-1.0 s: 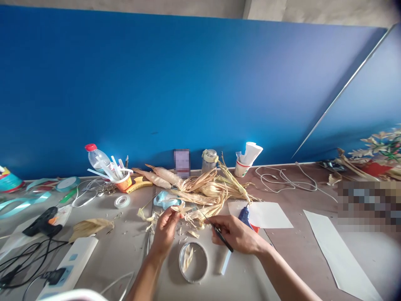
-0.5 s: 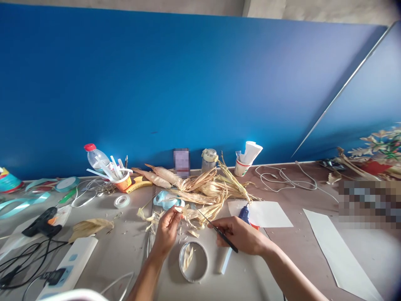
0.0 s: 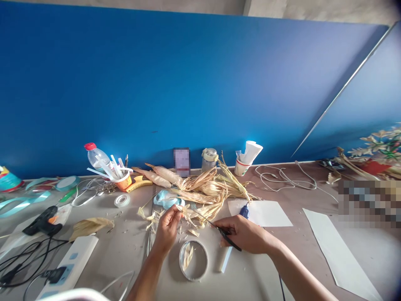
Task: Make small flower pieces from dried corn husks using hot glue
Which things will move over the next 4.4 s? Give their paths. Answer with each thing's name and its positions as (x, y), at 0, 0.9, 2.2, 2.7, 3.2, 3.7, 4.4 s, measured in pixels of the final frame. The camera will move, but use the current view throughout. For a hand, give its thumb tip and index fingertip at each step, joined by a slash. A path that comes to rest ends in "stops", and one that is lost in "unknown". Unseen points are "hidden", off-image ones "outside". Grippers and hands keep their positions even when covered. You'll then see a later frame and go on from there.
black-handled scissors: (219, 230) (221, 230) (221, 229) (228, 233) (227, 237) (225, 233) (226, 230)
small corn husk flower: (180, 209) (182, 210) (183, 211) (179, 208) (182, 210) (185, 214) (186, 216)
left hand: (180, 211)/(183, 213) (181, 213)/(186, 213) (182, 213)/(186, 216) (177, 210)/(181, 212) (178, 211)/(182, 215) (183, 213)/(187, 216) (185, 214)/(188, 222)
right hand: (223, 242)/(213, 235) (225, 241)/(218, 239) (229, 240)/(230, 243) (228, 241)/(221, 237) (230, 248)/(219, 243) (232, 249)/(219, 241) (233, 243)/(220, 239)

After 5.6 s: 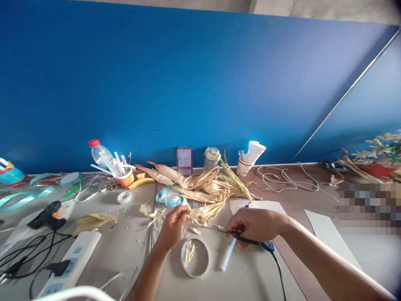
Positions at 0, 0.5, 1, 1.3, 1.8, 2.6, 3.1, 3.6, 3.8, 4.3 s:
black-handled scissors: (233, 235) (230, 229) (231, 228) (230, 229) (236, 235) (230, 229) (229, 228) (232, 222) (228, 211) (221, 218)
small corn husk flower: (188, 212) (189, 212) (189, 212) (189, 213) (189, 212) (189, 212) (190, 212) (187, 209) (184, 206) (180, 207)
left hand: (187, 212)/(189, 217) (187, 212)/(190, 216) (187, 213)/(190, 216) (187, 213)/(190, 218) (185, 211)/(188, 215) (187, 212)/(190, 216) (188, 212)/(190, 218) (186, 210)/(188, 209) (183, 209)/(185, 206) (181, 208)/(183, 207)
right hand: (240, 248)/(235, 244) (237, 241)/(234, 241) (237, 237)/(238, 243) (237, 238)/(237, 241) (243, 248)/(242, 247) (236, 242)/(235, 242) (235, 240)/(231, 241) (237, 230)/(238, 232) (234, 216)/(231, 215) (218, 225)/(215, 221)

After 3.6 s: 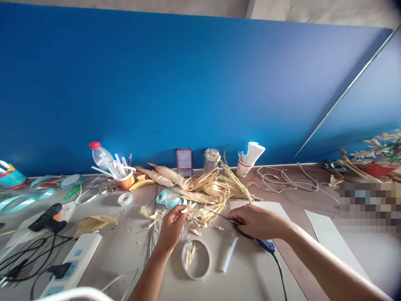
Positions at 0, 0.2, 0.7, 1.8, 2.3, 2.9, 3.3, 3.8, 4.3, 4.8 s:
black-handled scissors: (232, 222) (229, 211) (222, 219) (227, 234) (229, 234) (229, 222) (221, 215) (213, 217) (217, 234) (205, 209)
small corn husk flower: (187, 210) (184, 207) (181, 208) (186, 210) (187, 211) (182, 208) (183, 213) (185, 217) (179, 209) (176, 206)
left hand: (186, 211)/(188, 210) (184, 210)/(185, 207) (182, 209)/(183, 208) (185, 212)/(188, 214) (184, 212)/(189, 214) (181, 209)/(184, 211) (185, 216)/(184, 211) (186, 219)/(185, 215) (182, 211)/(180, 214) (178, 209)/(175, 208)
right hand: (238, 230)/(239, 233) (234, 217)/(231, 216) (219, 226)/(215, 222) (230, 245)/(221, 244) (232, 238)/(224, 244) (233, 228)/(233, 231) (228, 222)/(223, 213) (216, 217)/(214, 209) (214, 232)/(210, 226) (207, 216)/(203, 203)

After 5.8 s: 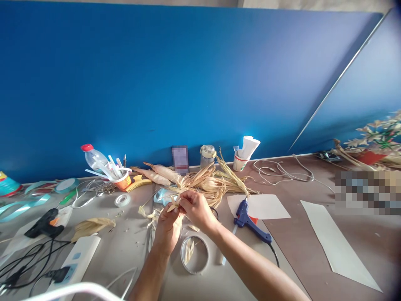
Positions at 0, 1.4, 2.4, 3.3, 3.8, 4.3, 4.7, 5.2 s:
small corn husk flower: (175, 205) (168, 200) (181, 205) (190, 208) (184, 207) (180, 206) (177, 204) (179, 202)
left hand: (181, 208)/(181, 203) (174, 205)/(173, 207) (185, 209)/(183, 209) (190, 212)/(191, 212) (187, 211)/(188, 211) (184, 209)/(185, 212) (180, 207)/(181, 209) (183, 207)/(184, 211)
right hand: (182, 201)/(179, 206) (187, 175)/(185, 173) (204, 204)/(209, 217) (200, 211)/(198, 209) (211, 199)/(214, 212) (206, 209)/(202, 211) (205, 214)/(199, 218) (194, 229)/(195, 229)

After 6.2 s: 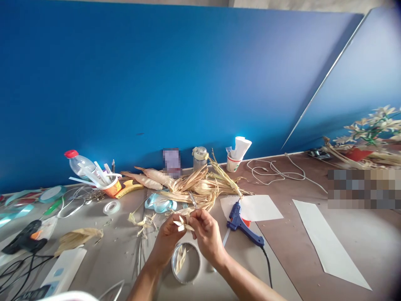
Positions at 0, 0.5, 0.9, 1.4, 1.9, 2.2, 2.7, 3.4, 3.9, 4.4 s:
small corn husk flower: (181, 223) (182, 224) (181, 221) (184, 222) (183, 220) (179, 216) (179, 215) (183, 219) (181, 218) (175, 216)
small corn husk petal: (189, 227) (188, 230) (189, 218) (189, 221) (187, 219) (186, 218) hidden hidden hidden hidden
left hand: (188, 228)/(185, 226) (188, 228)/(186, 226) (184, 225)/(184, 226) (189, 228)/(187, 224) (188, 223)/(186, 221) (182, 221)/(179, 217) (181, 219)/(178, 217) (178, 217)/(176, 219) (183, 220)/(185, 217) (181, 216)/(180, 219)
right hand: (190, 217)/(192, 224) (190, 218)/(191, 225) (191, 214)/(195, 218) (192, 217)/(194, 221) (192, 220)/(192, 223) (190, 215)/(190, 219) (186, 216)/(188, 223) (189, 224)/(191, 223) (188, 227)/(189, 231) (192, 222)/(191, 218)

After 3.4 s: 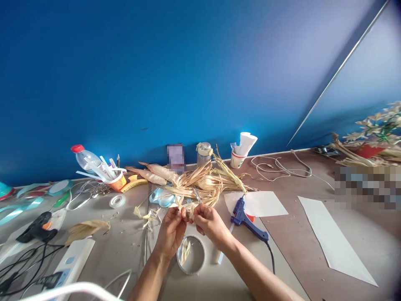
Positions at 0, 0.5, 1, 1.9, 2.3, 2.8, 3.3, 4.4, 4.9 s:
small corn husk flower: (188, 213) (186, 211) (180, 210) (173, 210) (174, 210) (174, 212) (168, 210) (174, 209) (173, 209)
blue hot glue gun: (243, 218) (243, 218) (243, 218) (243, 218) (241, 217) (264, 220) (203, 229) (209, 228) (208, 227)
left hand: (183, 211)/(181, 213) (188, 214)/(190, 211) (186, 210)/(185, 213) (180, 208)/(181, 214) (181, 208)/(181, 213) (181, 209)/(182, 218) (175, 209)/(178, 217) (177, 209)/(176, 210) (177, 207)/(177, 205)
right hand: (194, 217)/(196, 217) (193, 221)/(194, 225) (197, 216)/(196, 212) (250, 222)/(246, 219) (245, 226)/(245, 215) (250, 233)/(246, 210) (200, 244)/(204, 235) (205, 240)/(202, 233) (204, 241)/(202, 233)

